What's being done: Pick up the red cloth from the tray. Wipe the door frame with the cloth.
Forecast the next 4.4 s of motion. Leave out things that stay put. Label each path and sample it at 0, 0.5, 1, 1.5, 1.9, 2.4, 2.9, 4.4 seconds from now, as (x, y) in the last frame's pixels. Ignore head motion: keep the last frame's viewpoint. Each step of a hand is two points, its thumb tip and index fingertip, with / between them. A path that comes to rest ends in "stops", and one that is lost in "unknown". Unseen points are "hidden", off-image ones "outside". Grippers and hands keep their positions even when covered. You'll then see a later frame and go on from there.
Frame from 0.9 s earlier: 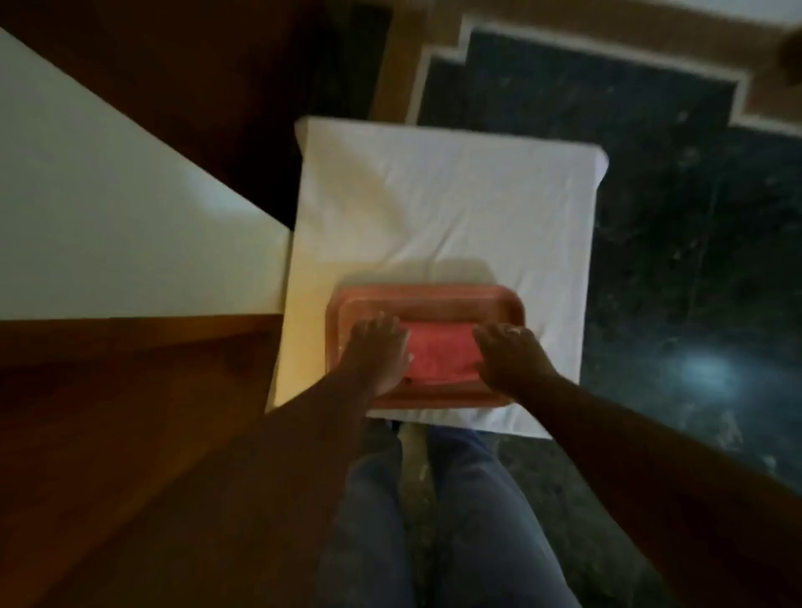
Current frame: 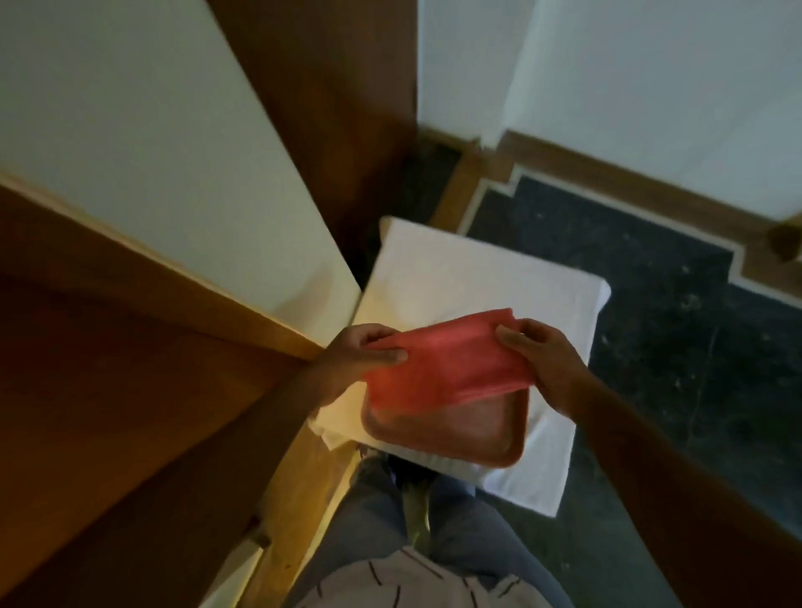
red cloth: (449, 362) outside hidden hidden outside hidden hidden hidden
left hand: (401, 357)/(398, 339) outside unknown
right hand: (488, 331)/(486, 327) outside unknown

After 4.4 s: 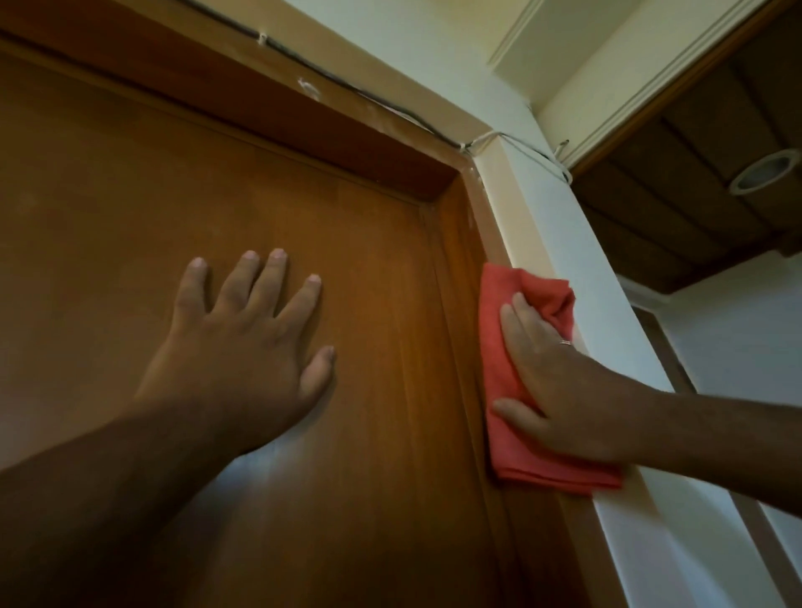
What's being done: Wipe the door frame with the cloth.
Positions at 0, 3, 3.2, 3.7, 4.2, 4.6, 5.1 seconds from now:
red cloth: (539, 379) (195, 53) (337, 114) (489, 268) (494, 284) (532, 413) outside
left hand: (323, 343)/(295, 280) (43, 284)/(25, 191) (43, 284)/(24, 190) (40, 281)/(15, 186) (121, 419)/(93, 335) outside/(295, 524) outside/(285, 516)
right hand: (487, 396)/(497, 297) (197, 101)/outside (338, 167)/(323, 68) (452, 292)/(477, 223) (471, 308)/(480, 239) (494, 399)/(502, 326) outside

